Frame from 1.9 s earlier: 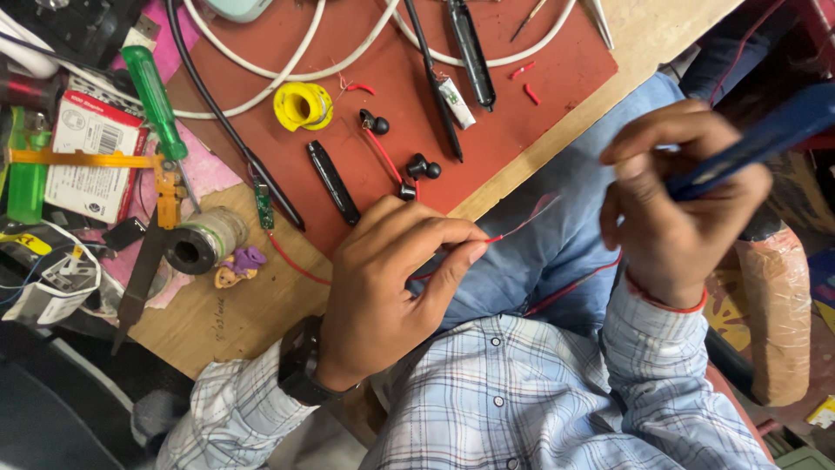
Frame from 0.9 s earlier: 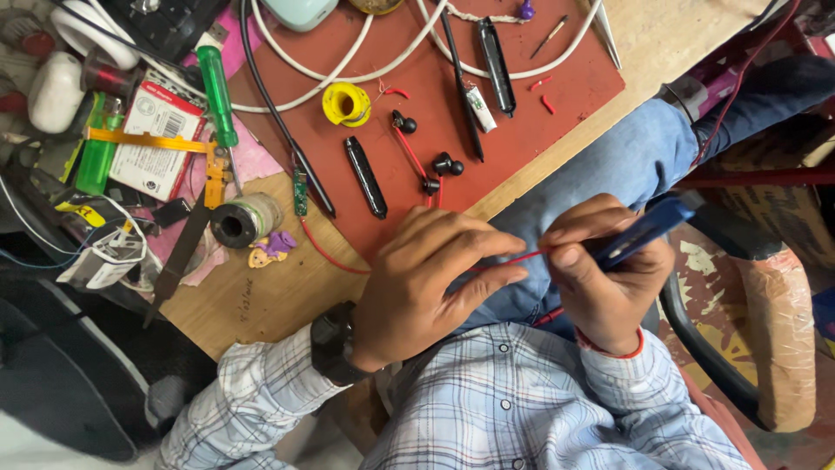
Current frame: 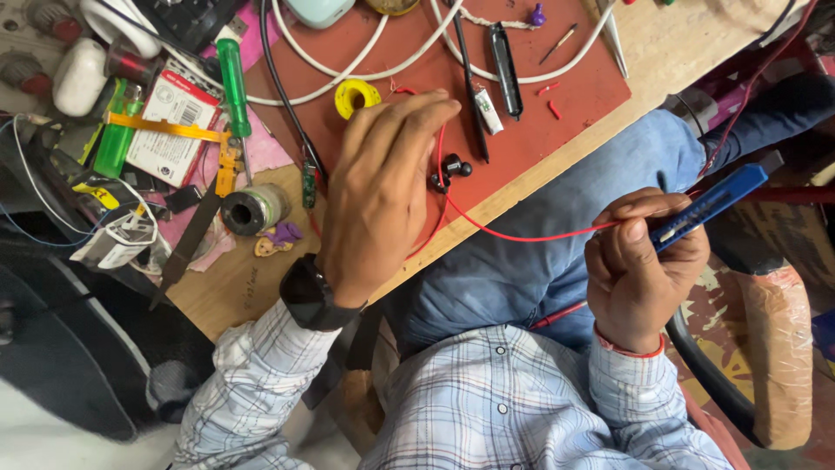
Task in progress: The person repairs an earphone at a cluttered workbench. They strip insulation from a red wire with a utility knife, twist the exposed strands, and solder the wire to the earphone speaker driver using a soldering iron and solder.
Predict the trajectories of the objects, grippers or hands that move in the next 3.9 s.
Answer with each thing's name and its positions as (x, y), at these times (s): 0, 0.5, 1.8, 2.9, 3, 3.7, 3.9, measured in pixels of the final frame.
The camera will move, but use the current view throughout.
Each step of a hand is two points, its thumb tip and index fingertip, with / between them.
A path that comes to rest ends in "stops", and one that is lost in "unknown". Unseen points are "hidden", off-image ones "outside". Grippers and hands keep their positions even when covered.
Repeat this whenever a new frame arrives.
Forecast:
blue utility knife: (706, 206) (673, 223) (550, 255) (545, 251) (545, 249) stops
red earphone wire with black earbuds: (485, 231) (475, 252) (479, 249) (464, 238) stops
left hand: (423, 146)/(443, 100) (441, 144)/(463, 103) (530, 247)/(530, 228) (518, 240)/(519, 223) (516, 240)/(517, 223) (508, 236)/(511, 221) (508, 239)/(511, 225)
right hand: (637, 221)/(629, 220) (612, 252)/(606, 243) (562, 264)/(539, 250) (554, 258)/(535, 241) stops

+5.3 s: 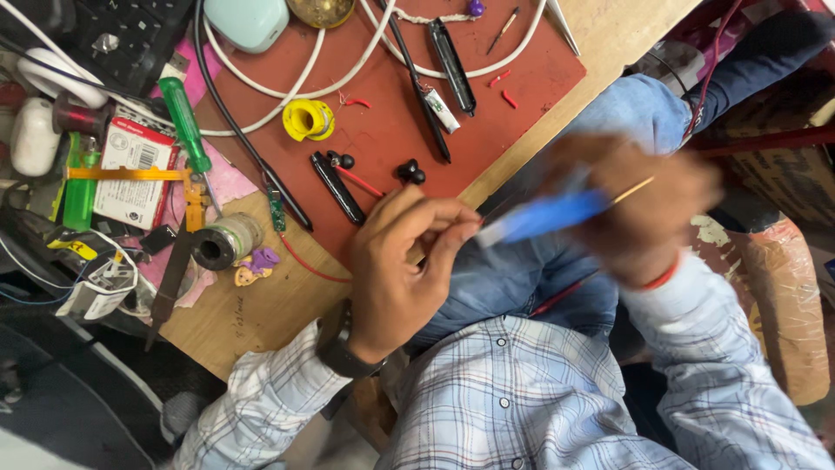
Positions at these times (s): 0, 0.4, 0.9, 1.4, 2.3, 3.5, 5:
blue utility knife: (551, 215) (651, 169) (594, 181) (591, 163) (587, 175) (666, 71) hidden
red earphone wire with black earbuds: (417, 255) (427, 255) (431, 251) (432, 252) (431, 242) (418, 244) (386, 221)
left hand: (451, 228)/(463, 215) (487, 223)/(483, 212) (485, 220)/(481, 204) (486, 221)/(483, 206) (477, 216)/(481, 204) (474, 210)/(474, 194) (426, 196)/(425, 191)
right hand: (530, 161)/(569, 144) (569, 189)/(572, 180) (515, 216)/(523, 196) (523, 198)/(523, 195) (508, 221)/(506, 185) (638, 93)/(656, 82) outside

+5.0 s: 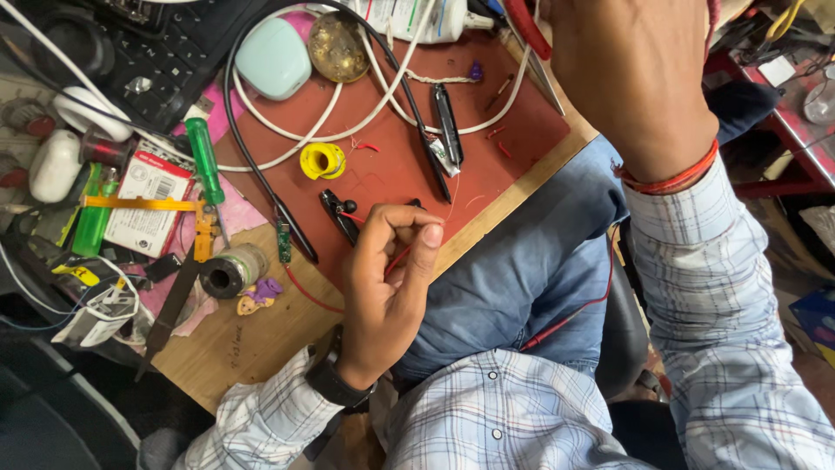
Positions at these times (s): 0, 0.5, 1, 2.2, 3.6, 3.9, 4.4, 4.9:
red earphone wire with black earbuds: (398, 255) (401, 256) (403, 251) (430, 244) (437, 251) (439, 251) (431, 245) (410, 243)
red-handled snips: hidden hidden hidden (563, 222) (498, 246) (500, 247) (578, 152) (552, 79)
left hand: (435, 233)/(433, 228) (444, 233)/(444, 229) (442, 231)/(440, 230) (466, 240)/(463, 221) (467, 249)/(464, 222) (469, 248)/(465, 222) (478, 262)/(466, 214) (478, 255)/(443, 214)

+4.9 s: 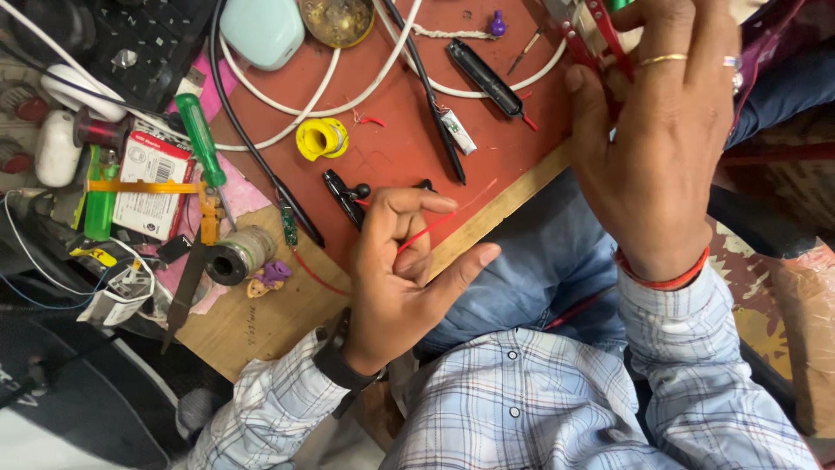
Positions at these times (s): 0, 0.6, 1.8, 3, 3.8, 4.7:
red earphone wire with black earbuds: (412, 239) (432, 256) (419, 261) stops
red-handled snips: (590, 37) (623, 161) (596, 228) (596, 247) (566, 245) (545, 223)
left hand: (490, 253)/(450, 206) (458, 235)/(455, 210) (481, 242)/(478, 227) (477, 242)/(473, 230) (479, 241)/(474, 228) (472, 242)/(469, 236)
right hand: (603, 96)/(636, 24) (573, 191)/(597, 170) (505, 239)/(514, 223) (501, 235)/(524, 215) (502, 226)/(514, 218) (511, 233)/(497, 235)

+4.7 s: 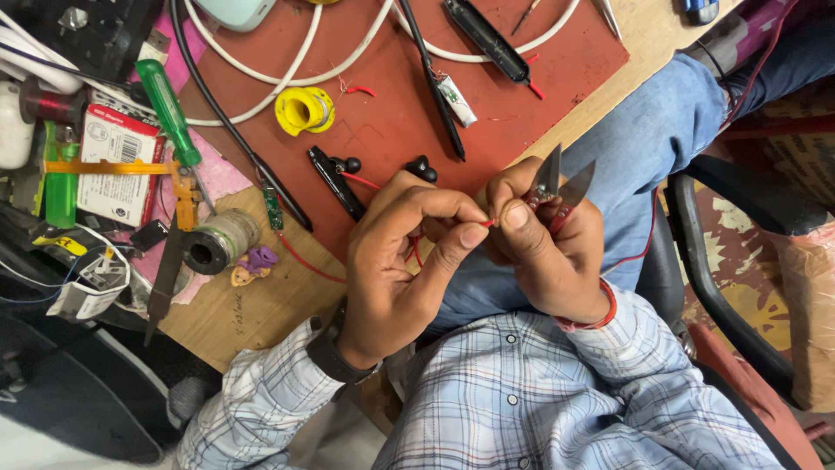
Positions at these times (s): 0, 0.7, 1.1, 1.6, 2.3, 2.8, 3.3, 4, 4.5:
red-handled snips: (555, 202) (615, 211) (593, 203) (562, 219) (509, 234) (512, 233) (511, 231) (510, 231) (523, 228)
left hand: (475, 224)/(471, 218) (479, 230)/(474, 218) (480, 229)/(475, 216) (479, 226)/(474, 220) (466, 222)/(471, 200) stops
right hand: (517, 214)/(501, 216) (523, 217)/(544, 159) (504, 214)/(516, 195) (514, 204)/(526, 194) (539, 246)/(509, 268) (532, 244)/(505, 263) (529, 242)/(507, 264) (526, 244)/(509, 264) (541, 236)/(521, 262)

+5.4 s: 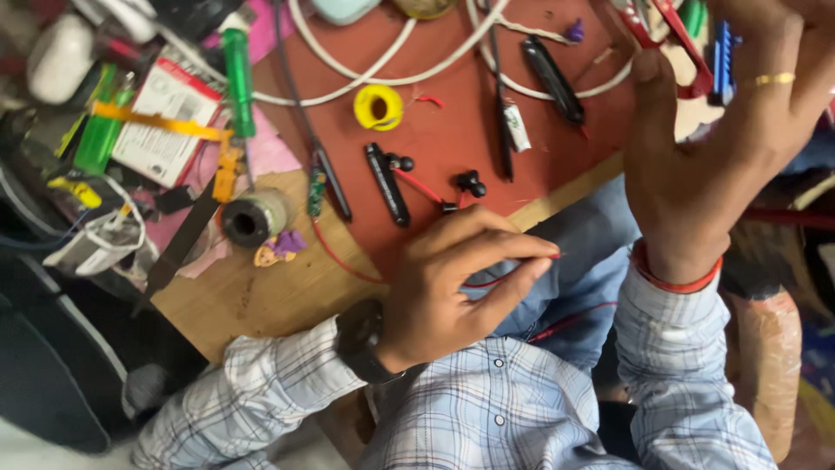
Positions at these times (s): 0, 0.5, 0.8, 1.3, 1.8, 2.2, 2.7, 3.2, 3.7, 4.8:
red earphone wire with black earbuds: (485, 278) (469, 296) (465, 296) (446, 282) (459, 273) (459, 273) (458, 271) (458, 267) (458, 266) (477, 253)
left hand: (540, 262)/(546, 246) (523, 286)/(525, 272) (516, 290)/(514, 277) (507, 256)/(512, 242) (531, 251)/(537, 237) (534, 250)/(537, 238) (531, 247)/(536, 237) (534, 248)/(540, 233) (533, 244)/(536, 230) (537, 242)/(538, 231)
right hand: (649, 86)/(681, 35) (437, 61)/(401, 20) (422, 51)/(384, 26) (591, 101)/(647, 74) (595, 245)/(605, 217) (591, 235)/(602, 223) (615, 226)/(615, 216) (554, 246)/(569, 230) (553, 237)/(559, 235) unknown

